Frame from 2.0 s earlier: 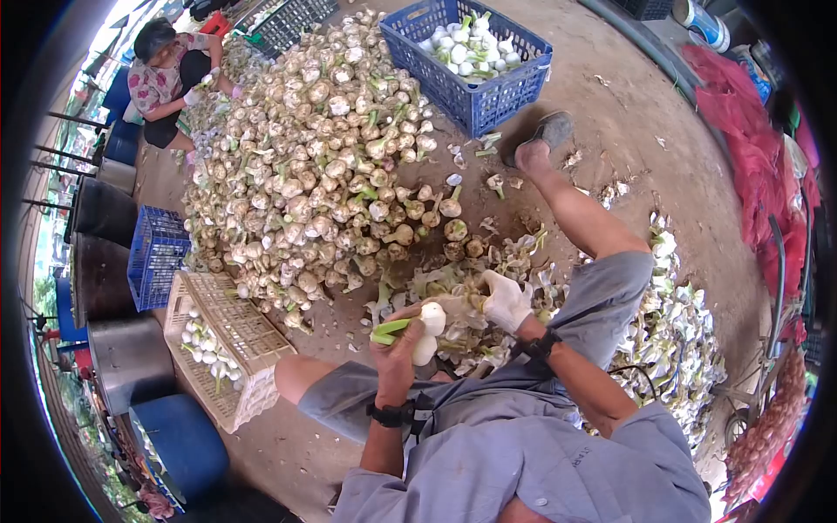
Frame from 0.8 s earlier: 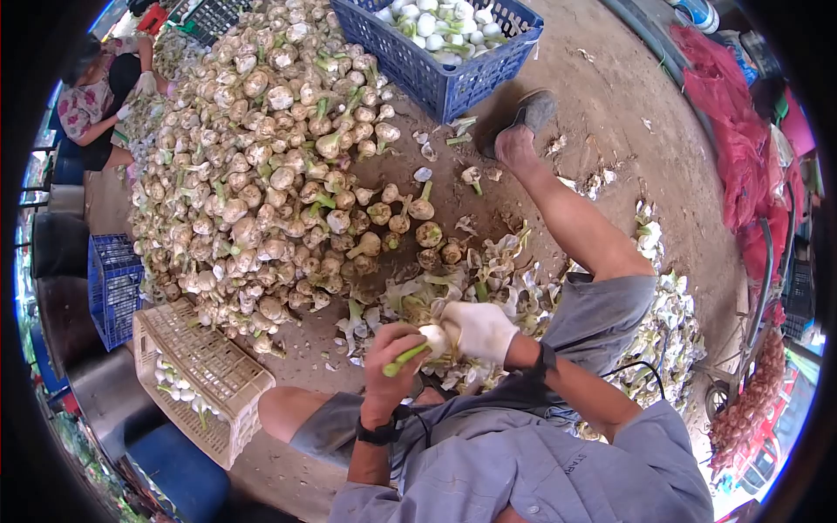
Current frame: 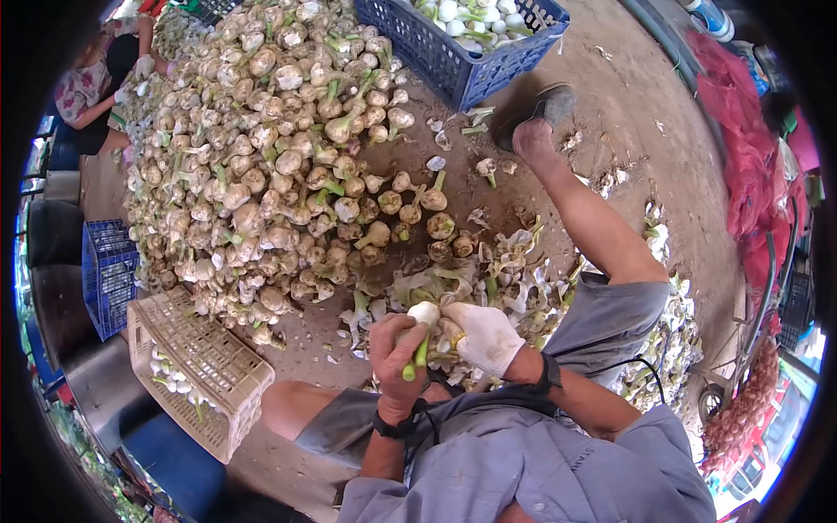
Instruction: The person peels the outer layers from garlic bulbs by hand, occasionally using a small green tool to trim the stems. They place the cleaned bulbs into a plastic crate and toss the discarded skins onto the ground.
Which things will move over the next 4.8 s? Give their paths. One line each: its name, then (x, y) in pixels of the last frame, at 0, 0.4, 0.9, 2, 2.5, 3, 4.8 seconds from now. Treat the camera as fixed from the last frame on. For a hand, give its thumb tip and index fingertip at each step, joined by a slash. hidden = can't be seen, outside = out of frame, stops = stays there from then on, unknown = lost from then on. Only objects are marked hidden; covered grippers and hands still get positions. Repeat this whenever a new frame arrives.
garlic bulb with green stem: (424, 315) (434, 322) (534, 9) hidden hidden hidden hidden
garlic bulb with green stem: hidden (423, 355) (414, 342) (434, 413) (453, 426) (431, 427) (257, 458)
garlic bulb with green stem: (441, 226) (441, 226) (441, 226) (418, 344) (419, 353) (426, 357) (230, 414)
small yellow-green trimming tool: (451, 331) (466, 331) (460, 215) (466, 361) (475, 383) (471, 349) (422, 421)
left hand: (427, 336)/(423, 326) (427, 336)/(417, 323) (412, 319)/(400, 298) (440, 395)/(409, 356) (452, 398)/(424, 371) (435, 401)/(423, 380) (237, 455)/(228, 448)
right hand: (444, 325)/(450, 322) (443, 333)/(435, 293) (448, 213)/(467, 185) (449, 366)/(450, 342) (458, 389)/(452, 368) (461, 357)/(466, 338) (404, 430)/(400, 413)

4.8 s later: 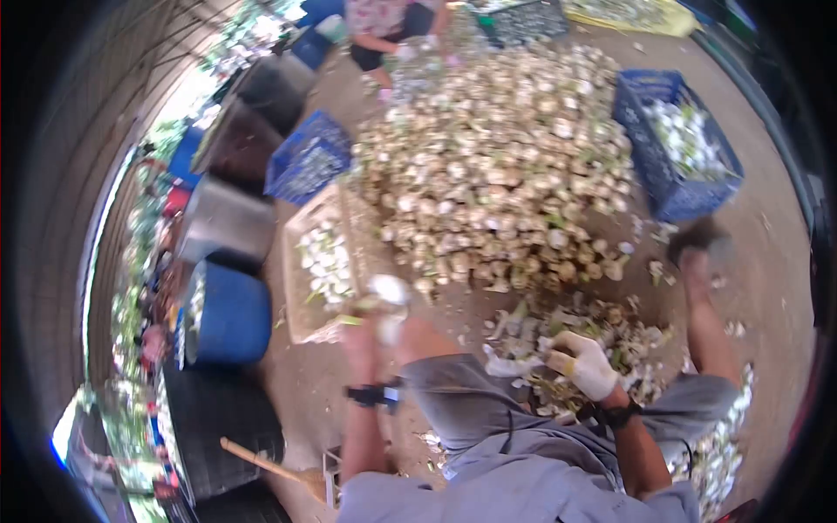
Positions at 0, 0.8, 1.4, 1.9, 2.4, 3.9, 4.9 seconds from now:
garlic bulb with green stem: (615, 269) (621, 258) (593, 347) (578, 361) (566, 361) (524, 327) (551, 352)
small yellow-green trimming tool: (560, 362) (620, 337) (616, 344) (604, 370) (610, 373) (579, 334) (598, 337)
left hand: (381, 311)/(373, 304) (617, 274)/(624, 258) (593, 366)/(600, 332) (575, 360)/(580, 348) (563, 346)/(571, 347) (512, 305)/(529, 303) (576, 357)/(569, 322)
right hand: (547, 358)/(546, 351) (620, 326)/(617, 326) (611, 331)/(603, 334) (598, 362)/(598, 354) (601, 369)/(602, 359) (576, 329)/(583, 318) (591, 324)/(591, 320)

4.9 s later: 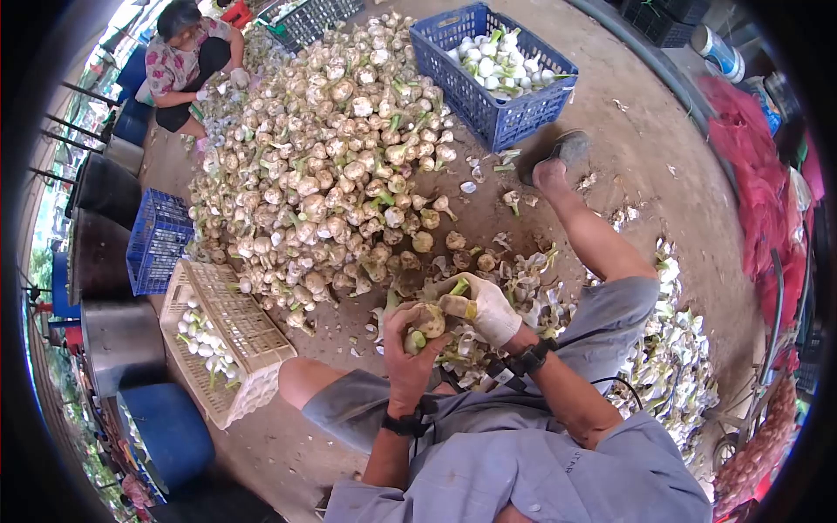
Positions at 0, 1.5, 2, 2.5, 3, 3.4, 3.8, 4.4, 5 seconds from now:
garlic bulb with green stem: (416, 344) (423, 373) (440, 375) (445, 387) (406, 372) (396, 374) (387, 375) hidden hidden
garlic bulb with green stem: (429, 320) (439, 341) (453, 334) (469, 346) (410, 333) (412, 333) (391, 339) hidden hidden
small yellow-green trimming tool: (458, 307) (464, 341) (485, 337) (468, 350) (452, 363) (437, 352) (450, 345) (464, 338) (487, 296)
left hand: (446, 336)/(417, 308) (430, 348)/(423, 330) (446, 348)/(440, 331) (454, 364)/(455, 349) (408, 351)/(408, 333) (404, 352)/(397, 348) (361, 355)/(359, 350) (324, 306)/(319, 285) (443, 244)/(439, 225)
right hand: (440, 300)/(444, 292) (454, 339)/(458, 332) (475, 334)/(471, 311) (483, 336)/(486, 331) (442, 362)/(441, 325) (431, 345)/(436, 339) (450, 340)/(464, 334) (460, 338)/(460, 330) (483, 291)/(483, 289)

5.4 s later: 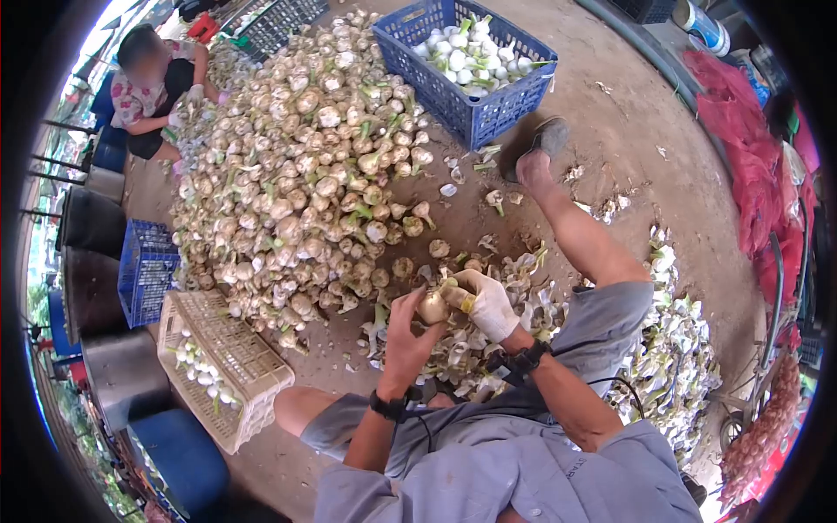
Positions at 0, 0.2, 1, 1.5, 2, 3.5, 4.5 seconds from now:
garlic bulb with green stem: (433, 306) (427, 341) (423, 369) (428, 376) (420, 369) (394, 343) hidden
small yellow-green trimming tool: (459, 299) (450, 337) (454, 373) (460, 370) (450, 374) (432, 351) (451, 327)
left hand: (442, 326)/(425, 292) (437, 358)/(417, 327) (422, 372)/(419, 361) (411, 365)/(418, 355) (422, 372)/(416, 356) (398, 334)/(405, 336) (397, 241)/(378, 229)
right hand: (443, 294)/(451, 289) (435, 331)/(438, 319) (442, 372)/(444, 357) (446, 368)/(449, 360) (441, 372)/(438, 354) (426, 346)/(430, 350) (441, 320)/(446, 322)

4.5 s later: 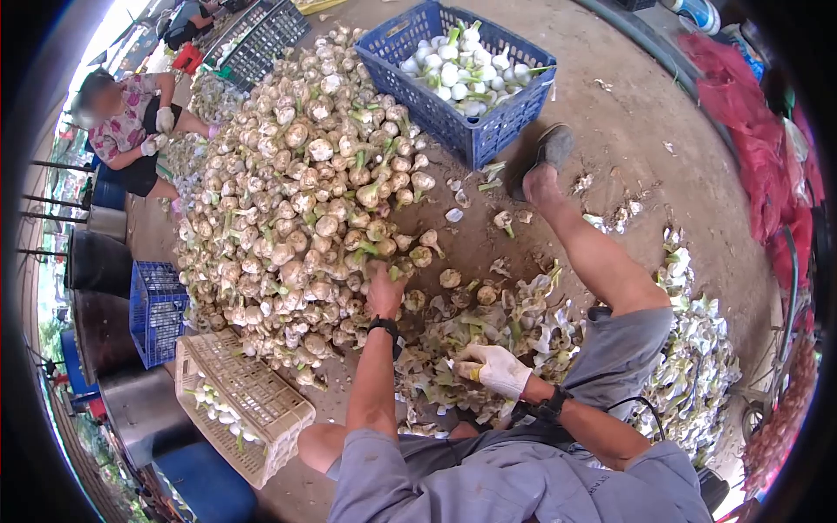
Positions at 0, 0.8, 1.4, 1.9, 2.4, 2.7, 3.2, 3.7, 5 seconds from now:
garlic bulb with green stem: hidden (451, 434) (451, 445) (440, 440) (425, 445) (415, 433) (450, 452) (419, 441) (418, 452)
garlic bulb with green stem: (381, 268) (455, 398) (454, 410) (466, 408) (432, 409) (415, 394) (451, 422) (417, 405) (440, 406)
small yellow-green trimming tool: (468, 371) (486, 387) (494, 406) (506, 405) (493, 418) (485, 425) (466, 440) (470, 432) (462, 407)
left hand: (405, 277)/(385, 265) (459, 416)/(436, 384) (462, 431)/(460, 407) (449, 415)/(446, 394) (423, 424)/(418, 405) (393, 418)/(395, 400) (454, 438)/(456, 429) (406, 423)/(404, 405) (397, 431)/(388, 407)
right hand: (457, 367)/(462, 365) (468, 388)/(464, 382) (481, 411)/(481, 392) (491, 413)/(483, 388) (520, 365)/(524, 348) (477, 427)/(470, 408) (455, 439)/(454, 434) (460, 433)/(459, 421) (443, 411)/(436, 379)

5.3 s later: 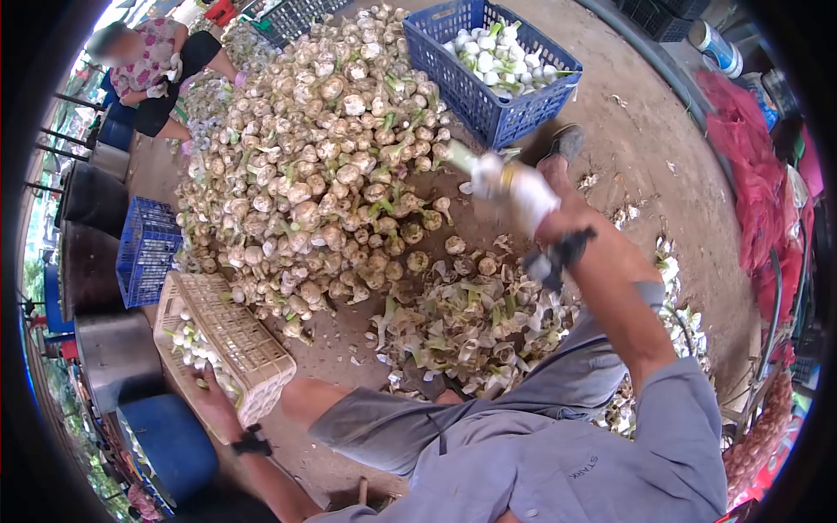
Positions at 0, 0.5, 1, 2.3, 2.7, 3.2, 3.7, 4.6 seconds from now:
garlic bulb with green stem: (418, 261) (418, 259) (448, 296) (448, 351) (440, 350) (398, 339) (407, 331) hidden
small yellow-green trimming tool: (505, 180) (485, 293) (474, 293) (495, 348) (483, 343) (475, 369) (463, 393) (502, 318)
left hand: (209, 371)/(191, 367) (418, 271)/(416, 255) (459, 316)/(444, 275) (427, 355)/(432, 338) (423, 342)/(429, 338) (380, 333)/(397, 316) (392, 322)/(406, 305) (471, 274)/(463, 252)
right hand: (483, 176)/(480, 172) (478, 283)/(468, 282) (460, 286)/(462, 284) (482, 345)/(479, 338) (480, 339)/(486, 329) (466, 372)/(463, 343) (450, 402)/(449, 389) (491, 313)/(490, 319)

